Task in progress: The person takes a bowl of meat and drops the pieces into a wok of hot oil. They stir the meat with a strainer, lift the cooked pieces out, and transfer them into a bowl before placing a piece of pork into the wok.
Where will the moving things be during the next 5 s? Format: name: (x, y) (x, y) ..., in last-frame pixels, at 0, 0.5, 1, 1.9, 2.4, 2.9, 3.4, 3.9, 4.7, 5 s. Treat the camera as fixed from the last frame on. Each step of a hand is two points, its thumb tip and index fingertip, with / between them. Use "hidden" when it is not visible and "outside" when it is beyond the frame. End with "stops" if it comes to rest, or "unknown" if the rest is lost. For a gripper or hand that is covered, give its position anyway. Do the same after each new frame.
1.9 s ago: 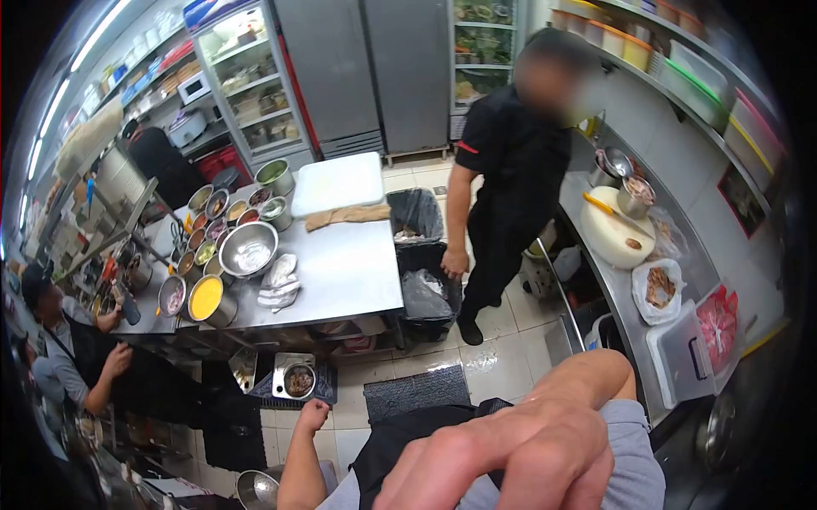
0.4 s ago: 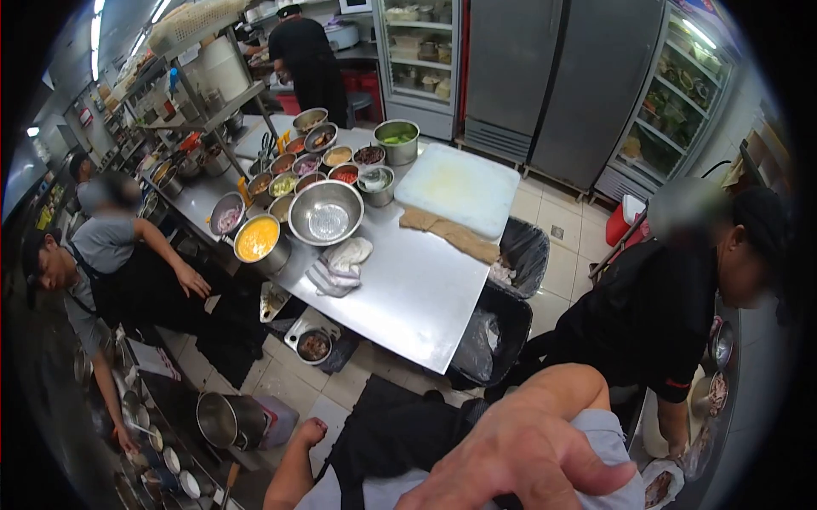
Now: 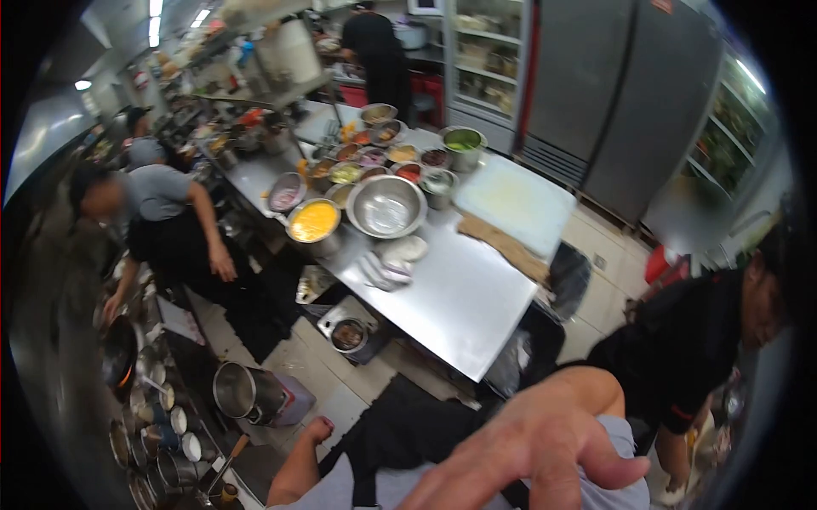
left hand: (330, 426)/(333, 426) (323, 423)/(324, 425) (318, 422)/(319, 424) (332, 403)/(334, 403) (317, 414)/(318, 414) (304, 425)/(307, 425) (291, 399)/(295, 396) (337, 422)/(333, 429) outside outside
right hand: (626, 453)/outside (563, 478)/outside (507, 495)/outside (468, 474)/(459, 426) (256, 466)/(250, 438) (265, 342)/(258, 324) (516, 472)/(522, 469) (495, 372)/(491, 363) (383, 443)/(375, 437) (428, 460)/(428, 453)

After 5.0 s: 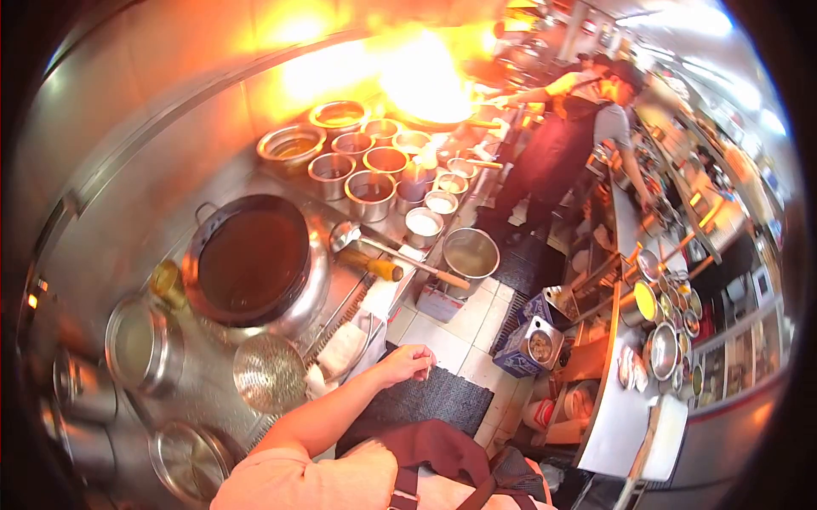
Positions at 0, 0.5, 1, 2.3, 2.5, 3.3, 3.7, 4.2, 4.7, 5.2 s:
wooden toothpick: hidden (546, 339) (632, 464) hidden hidden hidden hidden hidden hidden hidden
left hand: (431, 359)/(433, 362) (558, 312)/(556, 308) (665, 445)/(665, 481) unknown
right hand: (515, 462)/(515, 459) outside outside outside outside outside outside stops

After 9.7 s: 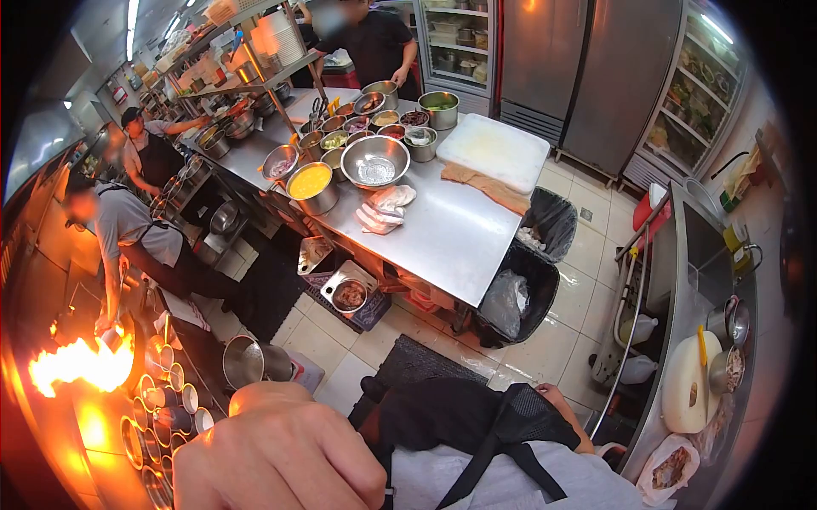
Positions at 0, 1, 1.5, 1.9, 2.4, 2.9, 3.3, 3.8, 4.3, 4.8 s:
wooden toothpick: hidden hidden hidden hidden hidden (257, 409) (290, 376) hidden hidden hidden
left hand: outside outside outside outside outside (238, 424)/(227, 404) (290, 379)/(281, 375) (341, 378)/(340, 375) (380, 373)/(387, 363) (398, 375)/(396, 347)
right hand: (535, 388)/(534, 386) (533, 387)/(532, 386) (536, 391)/(535, 389) (535, 388)/(534, 386) (532, 390)/(531, 388) (537, 389)/(536, 388) (532, 377)/(531, 375) (528, 388)/(526, 388) (511, 354)/(507, 345) (431, 399)/(399, 382)

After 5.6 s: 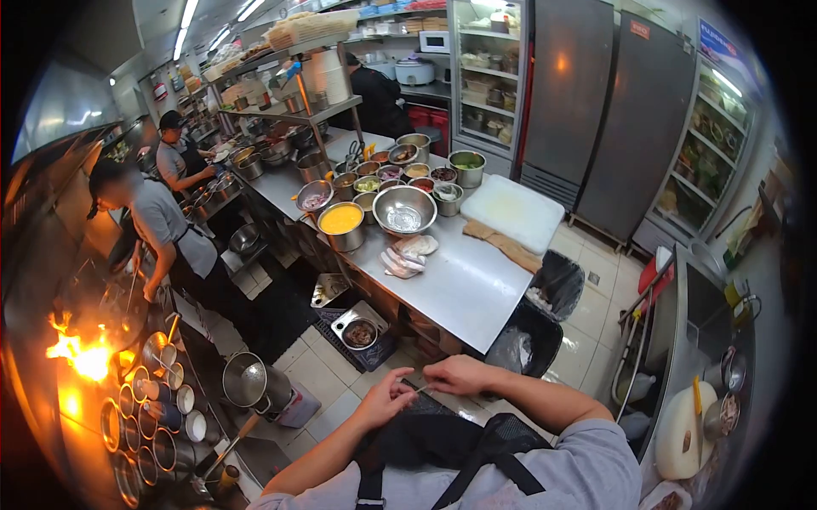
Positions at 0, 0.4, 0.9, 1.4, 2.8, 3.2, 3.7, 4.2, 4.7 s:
wooden toothpick: (423, 388) hidden hidden hidden (491, 238) hidden hidden hidden hidden
left hand: (410, 393)/(409, 371) (337, 453)/(338, 445) (372, 416)/(373, 410) (376, 367)/(387, 364) (366, 362)/(367, 360) (375, 359)/(381, 357) (368, 354)/(373, 346) (380, 347)/(388, 327) (382, 362)/(395, 342)
right hand: (434, 386)/(437, 378) (511, 413)/(511, 411) (517, 418)/(516, 416) (479, 425)/(475, 423) (488, 238)/(485, 238) (505, 235)/(503, 228) (497, 236)/(491, 237) (504, 226)/(501, 229) (495, 233)/(490, 234)

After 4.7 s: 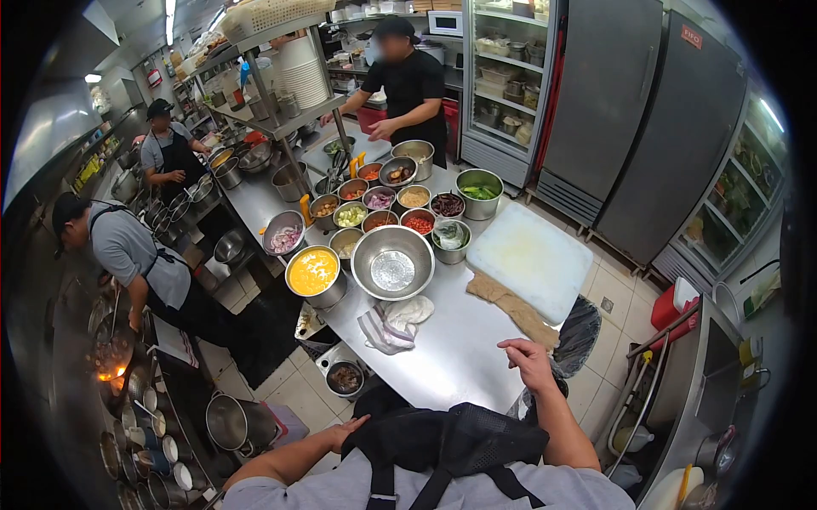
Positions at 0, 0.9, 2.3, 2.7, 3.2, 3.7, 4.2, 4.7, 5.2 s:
right hand: (507, 347)/(500, 344) (484, 386)/(481, 393) (484, 388)/(481, 393) (484, 387)/(480, 393) (485, 385)/(481, 390) (575, 350)/(577, 352) (636, 475)/(621, 476) (649, 484)/(621, 485) (663, 482)/(633, 491)

